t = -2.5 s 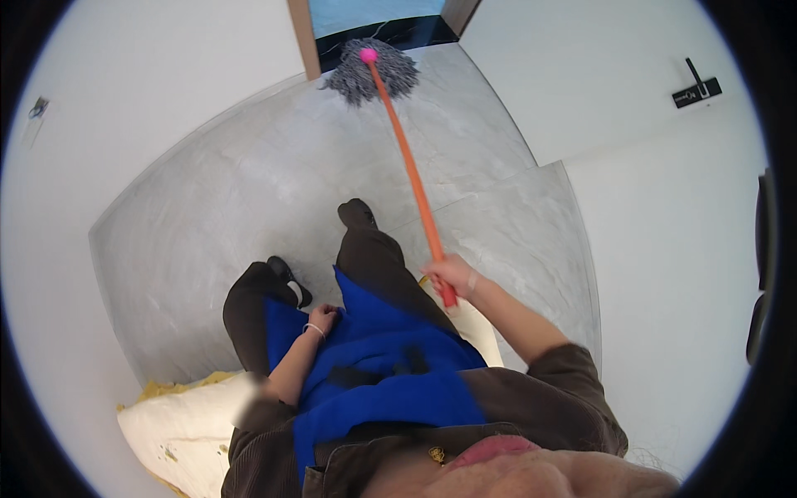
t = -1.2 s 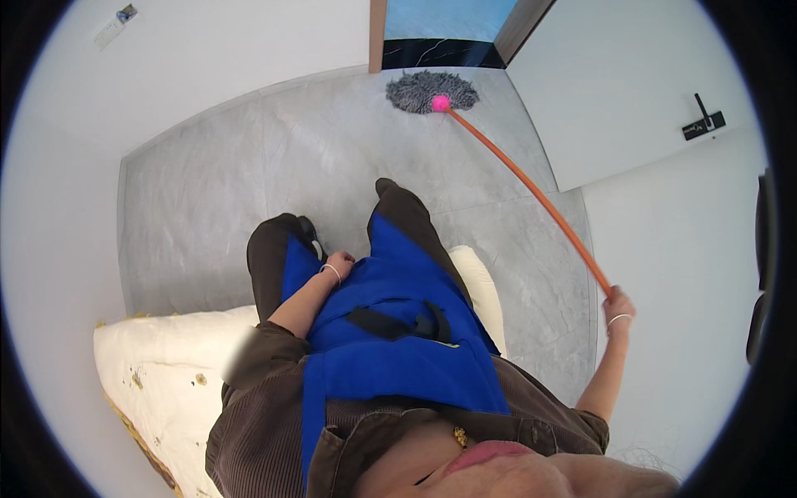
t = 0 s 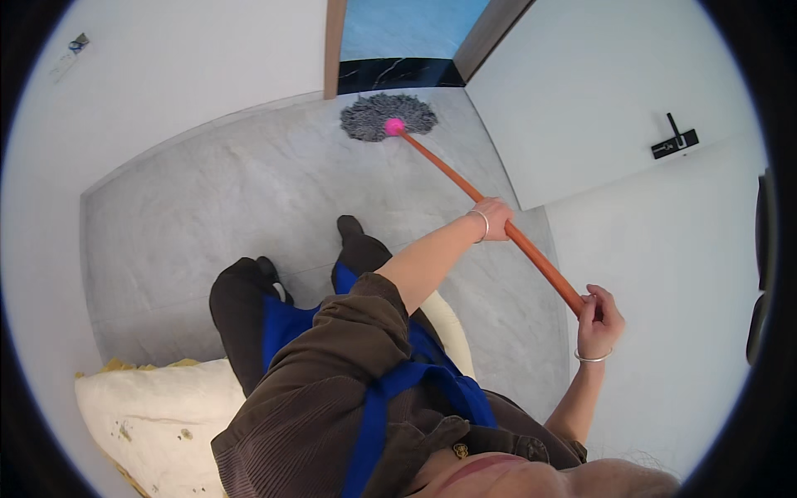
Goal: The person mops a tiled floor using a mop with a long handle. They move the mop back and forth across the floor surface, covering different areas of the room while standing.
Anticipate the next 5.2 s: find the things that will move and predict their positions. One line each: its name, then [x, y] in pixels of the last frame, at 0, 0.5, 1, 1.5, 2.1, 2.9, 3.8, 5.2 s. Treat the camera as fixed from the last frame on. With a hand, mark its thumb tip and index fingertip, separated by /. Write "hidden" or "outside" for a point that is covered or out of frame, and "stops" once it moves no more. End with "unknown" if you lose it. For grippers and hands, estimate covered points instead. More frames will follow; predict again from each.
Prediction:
string mop with orange handle: [455, 177] [410, 165] [314, 174] [199, 201] [209, 240] [294, 275] [306, 264] [276, 298]
left hand: [506, 234]/[502, 226] [481, 208]/[482, 202] [399, 206]/[402, 195] [255, 197]/[258, 195] [275, 251]/[276, 248] [417, 288]/[413, 279] [455, 291]/[450, 278] [399, 274]/[385, 264]
right hand: [593, 297]/[590, 290] [592, 259]/[585, 253] [516, 237]/[509, 234] [314, 224]/[318, 219] [347, 311]/[331, 282] [534, 338]/[526, 314] [590, 287]/[585, 272] [663, 162]/[653, 128]

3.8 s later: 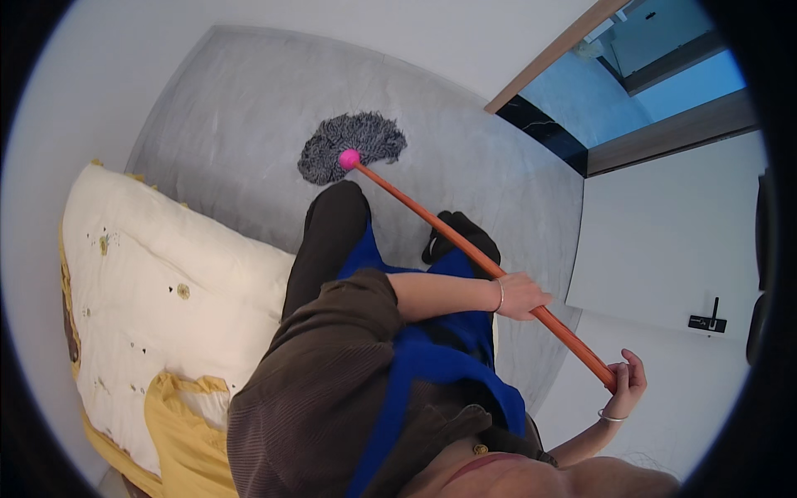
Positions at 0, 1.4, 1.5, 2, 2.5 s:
string mop with orange handle: [436, 222] [412, 229] [413, 236] [390, 219] [364, 205]
left hand: [532, 316]/[534, 305] [532, 274]/[528, 261] [535, 277]/[530, 263] [520, 248]/[514, 241] [481, 227]/[476, 221]
right hand: [623, 364]/[623, 353] [710, 296]/[714, 276] [715, 278]/[720, 259] [699, 239]/[695, 220] [642, 223]/[635, 214]

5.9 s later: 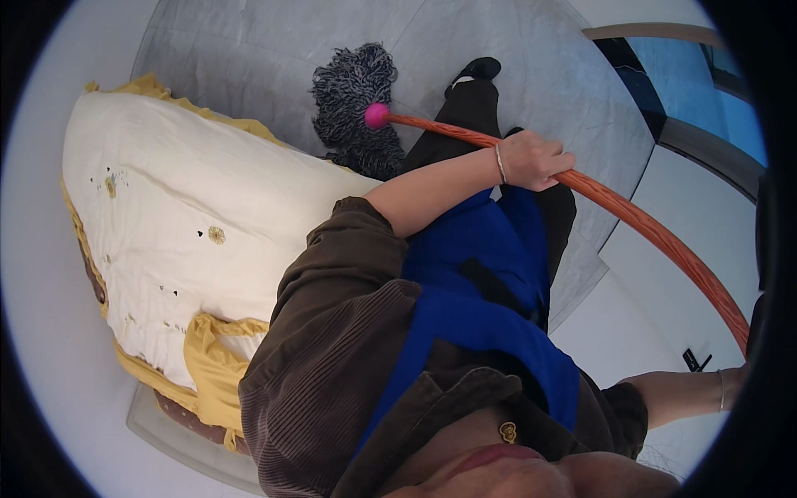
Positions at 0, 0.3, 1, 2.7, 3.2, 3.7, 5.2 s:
string mop with orange handle: [486, 141] [467, 120] [369, 13] [597, 299] [631, 239] [631, 231] [554, 256]
left hand: [557, 174]/[564, 165] [527, 154]/[534, 148] [394, 39]/[388, 25] [571, 300]/[572, 284] [590, 240]/[586, 231] [589, 155]/[592, 152] [558, 293]/[565, 290]

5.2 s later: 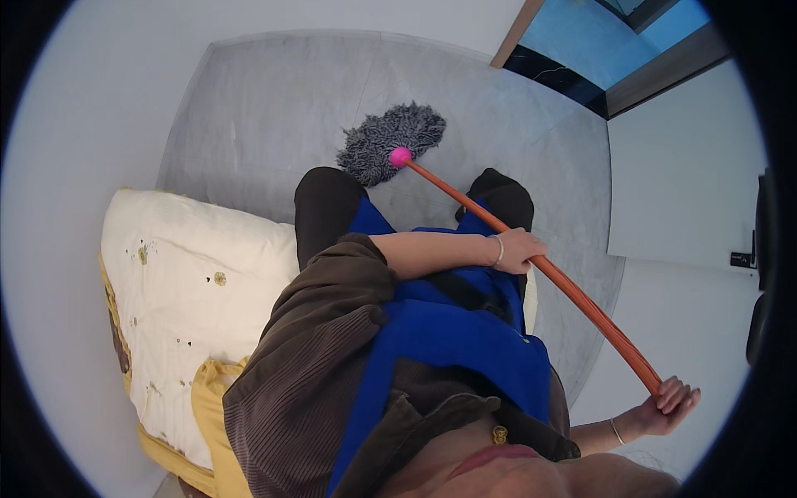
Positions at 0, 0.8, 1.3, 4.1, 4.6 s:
string mop with orange handle: [483, 215] [424, 128] [337, 97] [605, 253] [515, 249]
left hand: [529, 264]/[535, 258] [470, 160]/[474, 148] [374, 135]/[373, 123] [581, 272]/[573, 255] [567, 281]/[563, 271]
right hand: [690, 401]/[689, 397] [655, 247]/[651, 237] [442, 155]/[429, 150] unknown

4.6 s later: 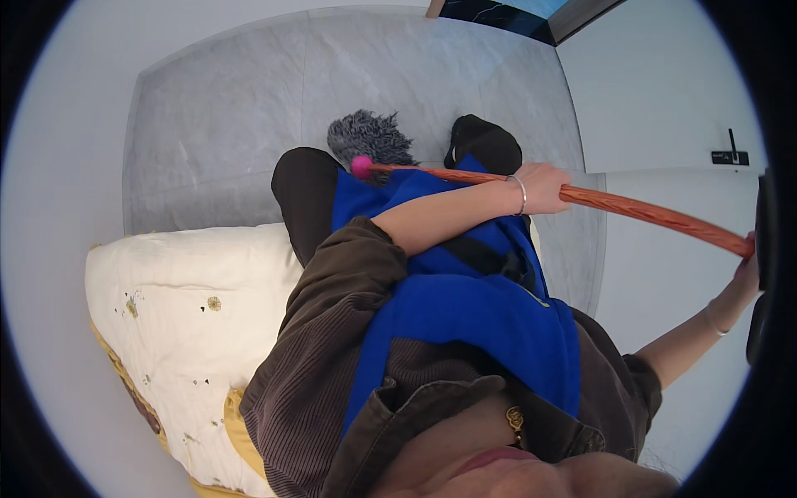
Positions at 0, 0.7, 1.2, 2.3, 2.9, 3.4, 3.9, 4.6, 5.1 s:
string mop with orange handle: [504, 182] [298, 99] [309, 103] [407, 113] [340, 85] [249, 109] [233, 163] [300, 124] [418, 123]
left hand: [564, 201]/[556, 192] [343, 123]/[340, 116] [355, 123]/[359, 109] [499, 150]/[502, 138] [415, 103]/[416, 95] [305, 109]/[307, 104] [282, 145]/[283, 141] [356, 116]/[361, 111] [506, 156]/[509, 147]

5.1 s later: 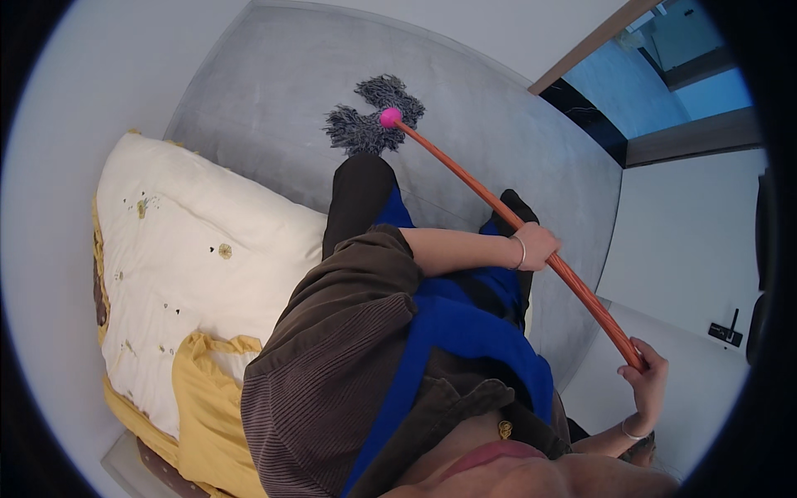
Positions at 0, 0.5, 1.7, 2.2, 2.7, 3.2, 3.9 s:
string mop with orange handle: [486, 195] [482, 179] [396, 101] [370, 96] [434, 103] [508, 146] [536, 197]
left hand: [541, 258]/[547, 251] [544, 242]/[549, 232] [444, 140]/[449, 130] [407, 127]/[406, 130] [473, 143]/[468, 146] [533, 209]/[526, 213] [546, 256]/[542, 252]
right hand: [621, 372]/[634, 340] [628, 350]/[637, 322] [516, 226]/[517, 201] [423, 179]/[414, 180] [511, 196]/[499, 198] [553, 279]/[540, 273] [534, 378]/[534, 360]

